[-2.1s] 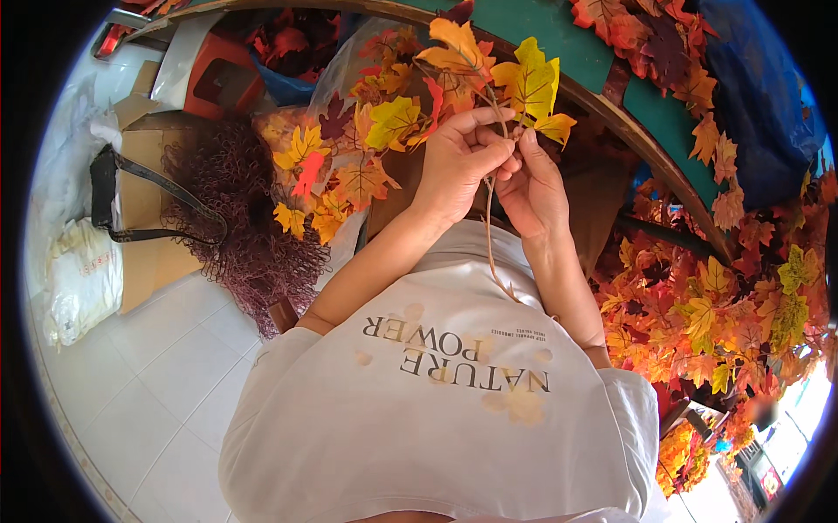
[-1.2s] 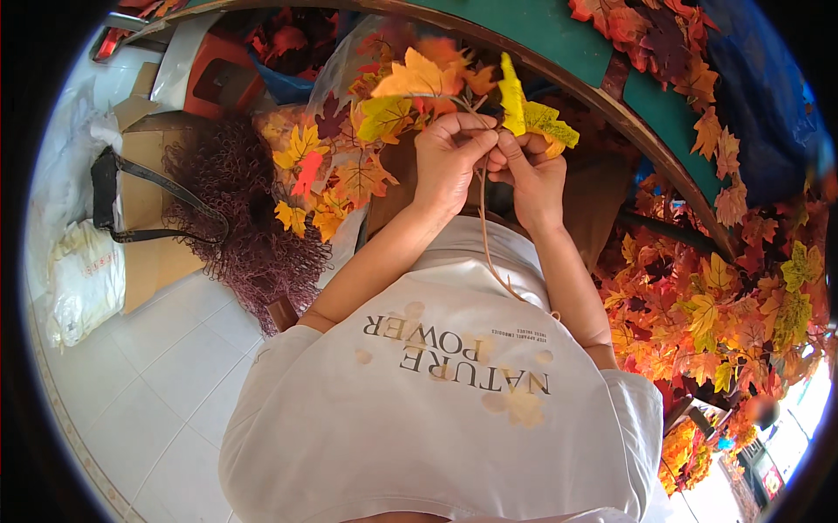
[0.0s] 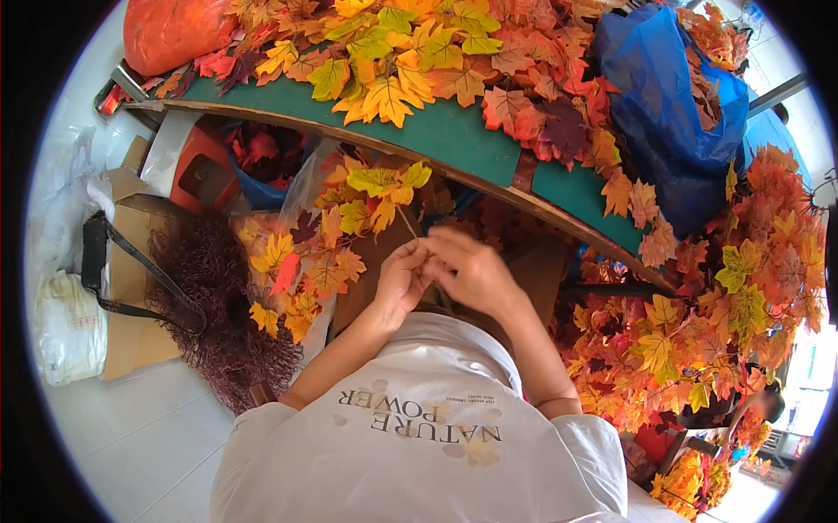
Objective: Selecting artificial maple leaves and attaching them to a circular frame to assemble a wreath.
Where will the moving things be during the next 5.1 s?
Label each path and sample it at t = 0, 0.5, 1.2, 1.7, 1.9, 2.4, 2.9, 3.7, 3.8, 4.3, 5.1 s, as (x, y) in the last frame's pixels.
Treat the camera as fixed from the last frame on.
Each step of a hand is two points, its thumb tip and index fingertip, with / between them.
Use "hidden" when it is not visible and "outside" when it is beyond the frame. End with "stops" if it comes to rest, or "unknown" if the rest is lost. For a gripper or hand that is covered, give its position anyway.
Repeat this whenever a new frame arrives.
yellow-green maple leaf sprig: (390, 178) (401, 166) (422, 133) (407, 142) (401, 143) (380, 135) (388, 141) (372, 147) (366, 150) (361, 154) (368, 168)
orange-red maple leaf sprig: (524, 72) (520, 60) (445, 198) (560, 68) (558, 55) (444, 185) (434, 203) (432, 215) (427, 215) (432, 216) (437, 215)
left hand: (426, 244)/(431, 239) (425, 239)/(429, 229) (418, 230)/(417, 209) (422, 227)/(422, 212) (416, 227)/(416, 211) (417, 224)/(415, 203) (425, 233)/(421, 214) (415, 231)/(417, 230) (411, 233)/(412, 230) (411, 232)/(414, 233) (426, 255)/(427, 244)
right hand: (439, 265)/(432, 243) (519, 79)/(516, 78) (446, 209)/(446, 207) (538, 39)/(524, 36) outside (456, 195)/(457, 192) (446, 216)/(443, 219) (427, 228)/(432, 225) (423, 232)/(427, 230) (426, 234)/(422, 234) (438, 235)/(445, 232)

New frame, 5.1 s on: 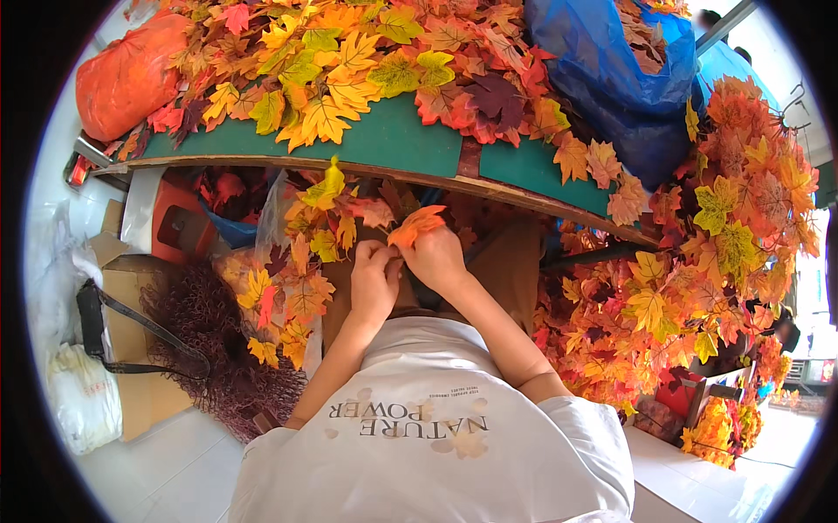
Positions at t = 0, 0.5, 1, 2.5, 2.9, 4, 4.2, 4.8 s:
yellow-green maple leaf sprig: (323, 188) (317, 186) (319, 184) (318, 184) (291, 200) (306, 186) (308, 187) (295, 189)
orange-red maple leaf sprig: (395, 220) (366, 213) (368, 223) (384, 213) (359, 243) hidden hidden hidden
pale orange maple leaf sprig: hidden (616, 180) (616, 171) (434, 244) (424, 249) (407, 221) (404, 223) (382, 216)
red maple leaf sprig: hidden hidden hidden hidden hidden hidden (518, 52) (533, 43)
left hand: (395, 260)/(393, 249) (388, 258)/(390, 249) (387, 255)/(390, 246) (408, 251)/(405, 238) (389, 252)/(390, 238) (396, 255)/(396, 241) (373, 255)/(373, 236) (373, 245)/(367, 229)
right hand: (401, 239)/(408, 234) (540, 183)/(542, 177) (626, 183)/(624, 168) (424, 239)/(412, 244) (407, 256)/(406, 259) (424, 254)/(437, 252) (532, 55)/(522, 34) (549, 39)/(542, 29)

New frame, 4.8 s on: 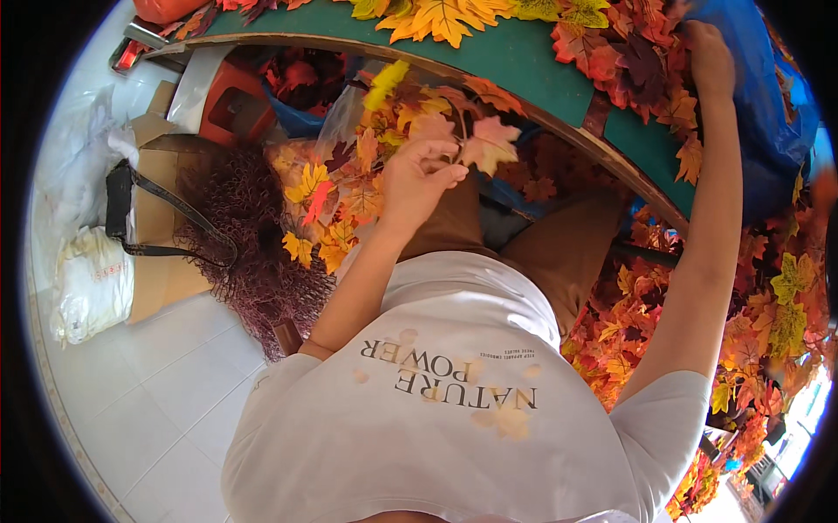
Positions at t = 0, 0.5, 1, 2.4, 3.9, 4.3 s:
autumn maple leaf garland: (360, 163) (361, 166) (373, 171) (372, 166) (423, 252) (751, 400)
yellow-green maple leaf sprig: (385, 85) (380, 89) (383, 114) (381, 112) (436, 227) (732, 384)
pale orange maple leaf sprig: (484, 141) (507, 115) (503, 107) (501, 104) hidden hidden
red maple leaf sprig: (681, 29) (591, 179) (521, 176) (513, 171) (617, 173) hidden
left hand: (461, 169)/(457, 150) (456, 152)/(455, 144) (491, 176)/(484, 160) (491, 178)/(483, 163) (596, 253)/(601, 214) (543, 358)/(593, 310)
right hand: (698, 34)/(692, 21) (551, 167)/(546, 162) (517, 175)/(504, 177) (515, 175)/(499, 165) (678, 264)/(666, 260) unknown

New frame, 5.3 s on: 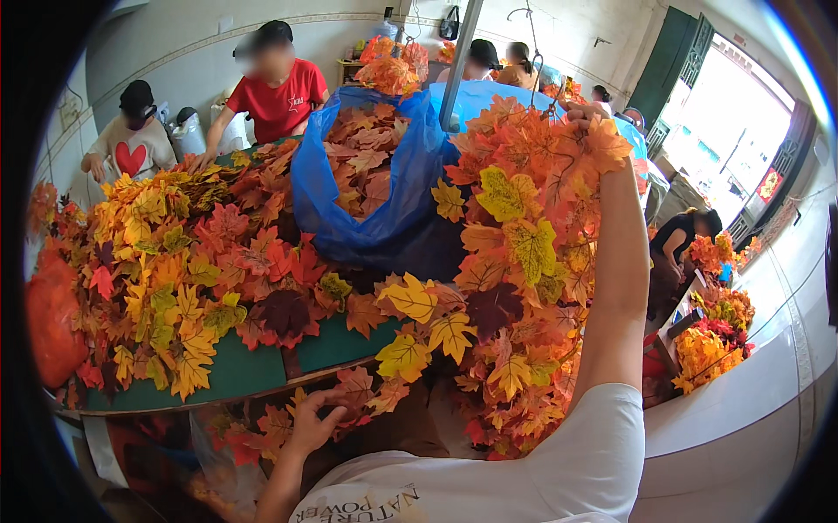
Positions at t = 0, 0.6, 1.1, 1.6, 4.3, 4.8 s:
autumn maple leaf garland: (439, 327) (419, 354) (407, 381) (567, 419) (475, 401) (475, 401)
left hand: (344, 412)/(340, 391) (370, 442)/(366, 438) (334, 381)/(354, 379) (573, 497)/(585, 456) (462, 407)/(469, 400) (452, 407)/(456, 405)
right hand: (580, 104)/(564, 104) (531, 370)/(523, 374) (342, 476)/(337, 474) unknown

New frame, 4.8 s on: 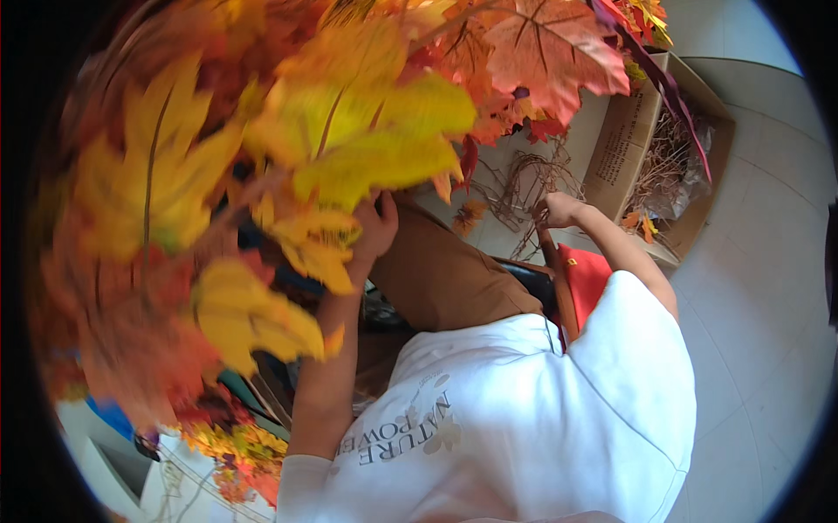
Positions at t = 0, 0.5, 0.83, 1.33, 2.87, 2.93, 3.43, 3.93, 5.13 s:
bare brown plastic vine: (530, 190) (547, 226) (515, 380) (306, 516) hidden hidden (371, 457) hidden outside
left hand: (389, 195)/(391, 184) (459, 268)/(454, 254) (469, 414)/(488, 366) (324, 517)/(318, 511) (475, 490)/(473, 491) (457, 499)/(457, 499) (357, 469)/(356, 467) (628, 407)/(689, 410) outside
right hand: (546, 228)/(540, 217) (587, 241)/(587, 234) (574, 387)/(573, 362) outside/(380, 520) unknown

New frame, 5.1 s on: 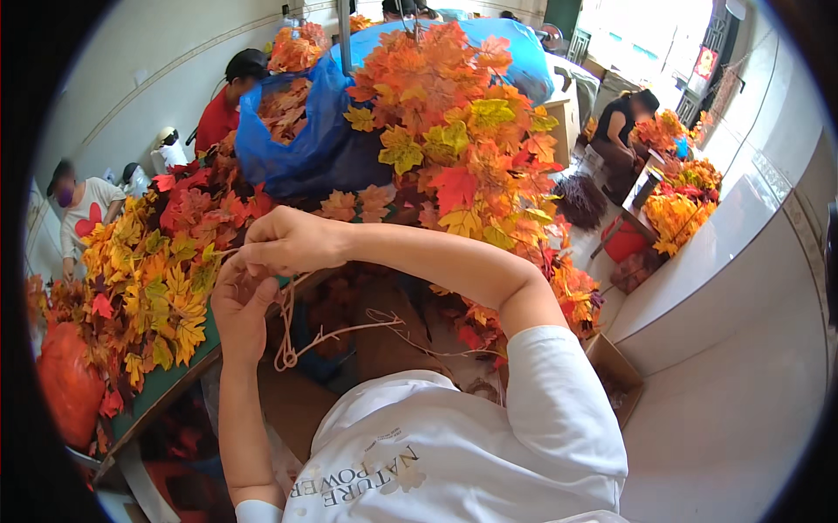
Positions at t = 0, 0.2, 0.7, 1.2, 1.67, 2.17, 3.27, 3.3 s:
bare brown plastic vine: (308, 327) (289, 336) (249, 320) (299, 441) (297, 423) (319, 366) (296, 351) (298, 349)
left hand: (269, 278)/(260, 254) (251, 292)/(235, 289) (164, 398)/(178, 406) (200, 442)/(198, 441) (233, 434)/(222, 426) (258, 386)/(282, 405) (306, 338)/(323, 329) (311, 341)/(328, 333)
right hand: (241, 254)/(257, 272) (246, 288)/(256, 293) (412, 125)/(403, 136) (394, 310)/(397, 311) (314, 368)/(309, 361) (345, 309)/(320, 305) (368, 377)/(340, 371) (363, 372)/(330, 355)

